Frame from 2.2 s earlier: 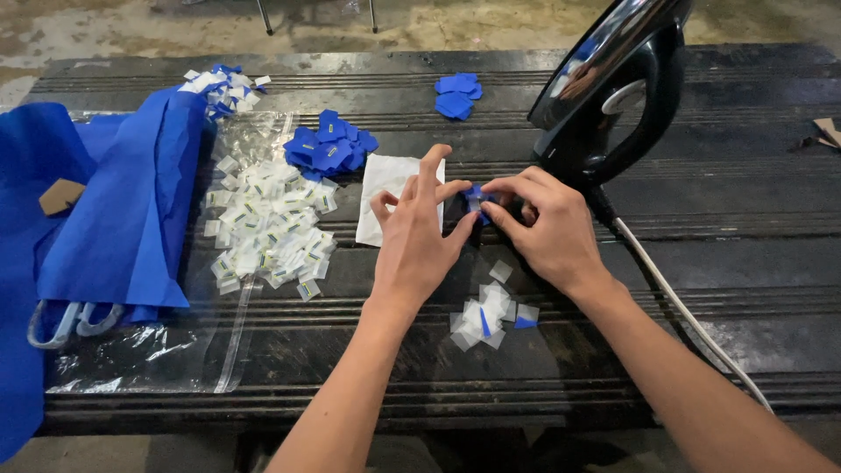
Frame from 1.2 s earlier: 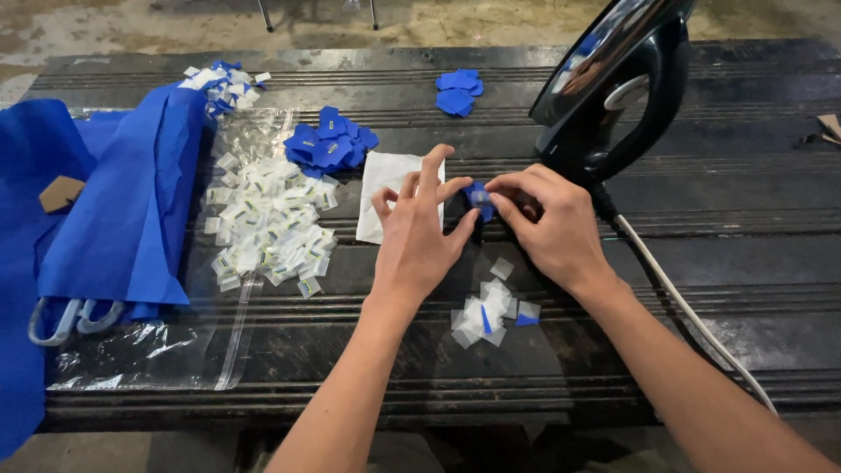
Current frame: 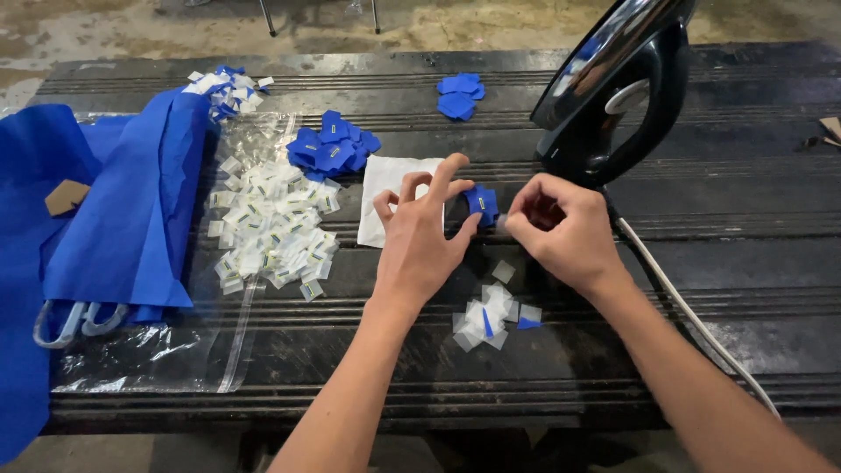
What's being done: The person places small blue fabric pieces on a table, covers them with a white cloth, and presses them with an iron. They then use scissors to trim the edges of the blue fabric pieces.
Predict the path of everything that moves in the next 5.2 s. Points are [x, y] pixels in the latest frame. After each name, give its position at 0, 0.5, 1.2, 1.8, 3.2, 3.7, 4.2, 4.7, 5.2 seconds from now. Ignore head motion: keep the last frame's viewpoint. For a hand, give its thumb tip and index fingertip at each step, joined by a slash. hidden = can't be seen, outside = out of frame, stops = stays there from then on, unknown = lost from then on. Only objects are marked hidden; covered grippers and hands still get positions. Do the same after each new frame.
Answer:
small translucent backing film: [502, 225] [490, 267] stops
small pile of plain blue fabric pieces: [459, 95] [459, 95] [459, 95] [459, 95] [459, 95] [463, 87] [467, 114] [466, 127] [468, 123]
left hand: [474, 219]/[465, 160] [474, 216]/[486, 210] [485, 207]/[492, 202] [470, 207]/[476, 187] [455, 152]/[455, 138] [492, 107]/[481, 73] [481, 162]/[487, 123] [469, 163]/[453, 143] [458, 141]/[449, 145]
right hand: [510, 216]/[511, 219] [489, 267]/[494, 252] [496, 204]/[491, 191] [492, 204]/[491, 195] [497, 200]/[497, 190] stops

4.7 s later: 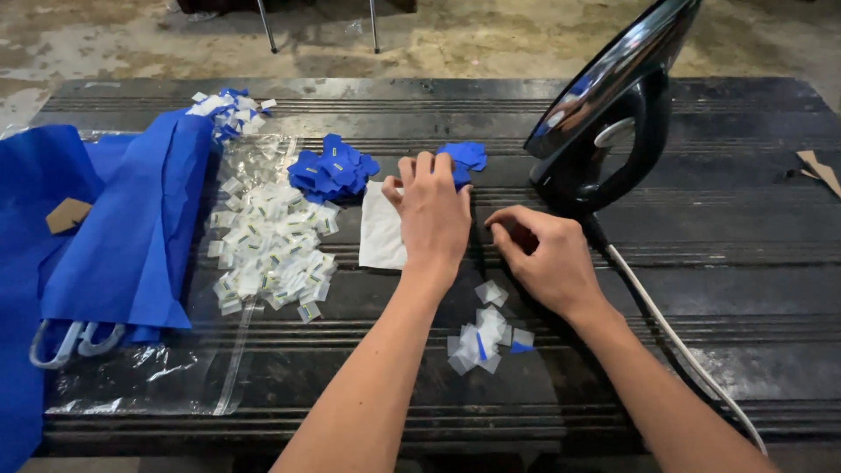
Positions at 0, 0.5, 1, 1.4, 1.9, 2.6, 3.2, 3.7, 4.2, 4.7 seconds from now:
small plain blue fabric piece: [459, 175] [448, 167] [465, 175] [472, 221] [466, 223] [468, 222] [460, 213] [470, 221] [467, 222] [471, 229]
left hand: [464, 189]/[449, 171] [453, 167]/[445, 171] [464, 188]/[464, 181] [472, 227]/[469, 223] [445, 219]/[446, 211] [421, 219]/[427, 205] [448, 220]/[429, 178] [448, 224]/[439, 184] [467, 234]/[448, 188] [462, 231]/[463, 220]
right hand: [489, 226]/[488, 220] [490, 226]/[490, 223] [498, 217]/[496, 213] [490, 220]/[494, 214] [494, 223]/[493, 215] [490, 227]/[483, 216] [500, 218]/[487, 184] [492, 220]/[486, 220] [483, 229]/[483, 231] [478, 233]/[488, 223]

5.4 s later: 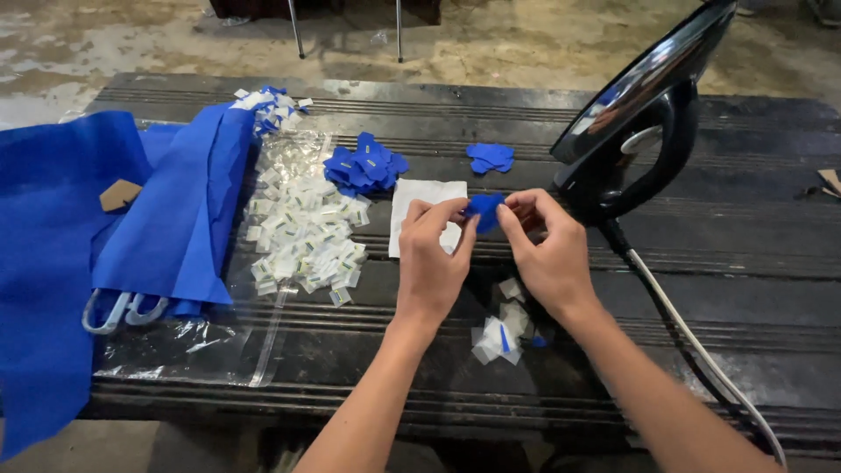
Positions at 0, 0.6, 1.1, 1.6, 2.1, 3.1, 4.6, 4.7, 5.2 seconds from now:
small plain blue fabric piece: [485, 210] [480, 226] [477, 222] [467, 225] [285, 249] [290, 269] [437, 205] [441, 214] [463, 229]
scissors with light blue handles: [126, 305] [126, 305] [126, 305] [126, 305] [124, 293] [120, 268] [448, 171] [456, 177] [477, 184]
folded blue fabric sheet: [181, 210] [181, 210] [181, 210] [181, 210] [181, 210] [186, 201] [294, 191] stops
left hand: [473, 216]/[471, 206] [475, 211]/[475, 218] [467, 214]/[474, 201] [447, 210]/[437, 196] [181, 294]/[151, 281] [138, 255]/[101, 274] [386, 182]/[406, 190] [396, 180]/[403, 181] [479, 184]/[460, 191]
right hand: [498, 208]/[501, 208] [483, 227]/[489, 226] [492, 217]/[491, 222] [484, 218]/[481, 225] [285, 255]/[300, 251] [290, 240]/[301, 273] [437, 196]/[428, 194] [449, 205]/[440, 201] [464, 219]/[462, 207]

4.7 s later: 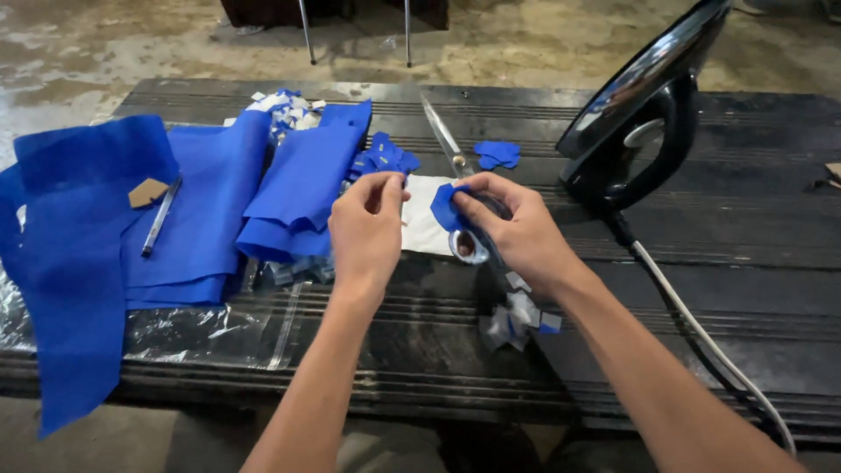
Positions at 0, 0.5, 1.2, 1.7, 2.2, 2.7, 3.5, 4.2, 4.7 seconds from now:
small plain blue fabric piece: [447, 206] [468, 221] [445, 206] [456, 203] [453, 201] [451, 186] [450, 171] [446, 153] [457, 154]
scissors with light blue handles: [461, 171] [484, 178] [500, 179] [492, 182] [500, 192] [508, 198] [493, 210] [501, 211] [501, 213]
left hand: [404, 175]/[411, 176] [483, 176]/[465, 185] [444, 197]/[438, 189] [458, 201]/[440, 189] [452, 196]/[439, 188] [461, 185]/[437, 174] [455, 166]/[442, 161] [456, 151]/[426, 147] [468, 153]/[440, 149]
right hand: [455, 198]/[446, 194] [470, 212]/[468, 201] [500, 255]/[502, 175] [491, 247]/[493, 198] [502, 241]/[488, 215] [487, 253]/[492, 221] [477, 252]/[485, 238] [488, 252]/[488, 241] [489, 255]/[489, 245]

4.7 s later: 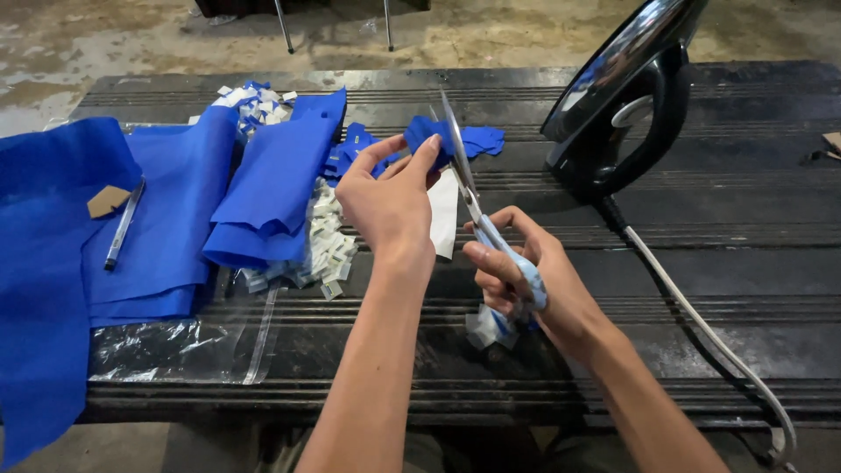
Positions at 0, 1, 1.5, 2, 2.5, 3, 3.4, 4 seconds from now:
small plain blue fabric piece: [430, 141] [432, 141] [430, 145] [417, 155] [409, 156] [410, 146] [417, 142] [418, 143]
left hand: [441, 139]/[412, 136] [447, 140]/[415, 137] [443, 143]/[410, 143] [427, 155]/[406, 157] [427, 167]/[400, 154] [419, 157]/[402, 148] [421, 152]/[405, 149] [421, 154]/[411, 147]

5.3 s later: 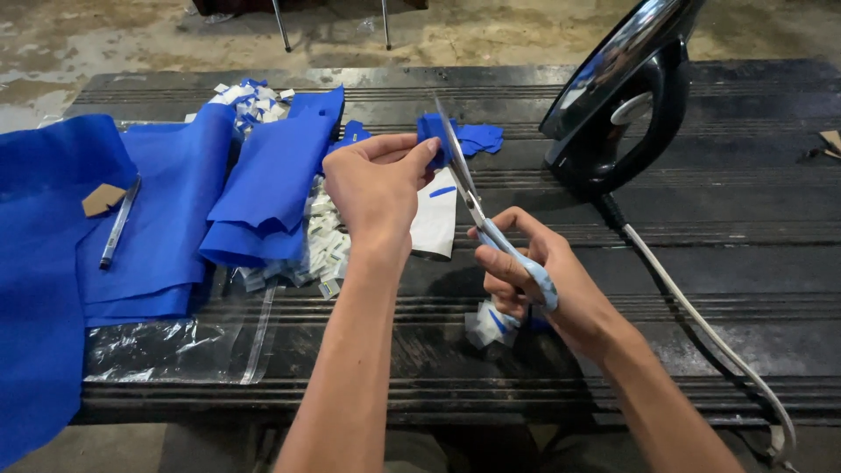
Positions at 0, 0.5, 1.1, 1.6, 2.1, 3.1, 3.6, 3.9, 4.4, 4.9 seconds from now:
small plain blue fabric piece: [434, 139] [431, 140] [434, 137] [433, 137] [433, 138] [434, 143] [436, 142] [438, 142] [436, 145] [408, 189]
left hand: [437, 148]/[423, 138] [434, 146]/[420, 137] [439, 141]/[421, 134] [441, 143]/[420, 136] [438, 143]/[420, 139] [429, 133]/[420, 132] [433, 130]/[423, 131] [433, 130]/[422, 130] [429, 136]/[418, 135] [400, 184]/[398, 177]
right hand: [472, 252]/[472, 241] [471, 252]/[470, 241] [471, 246]/[471, 239] [471, 247]/[470, 240] [467, 251]/[468, 241] [474, 242]/[471, 242] [470, 242]/[466, 240] [464, 245]/[466, 239] [457, 248]/[463, 243] [462, 264]/[487, 219]

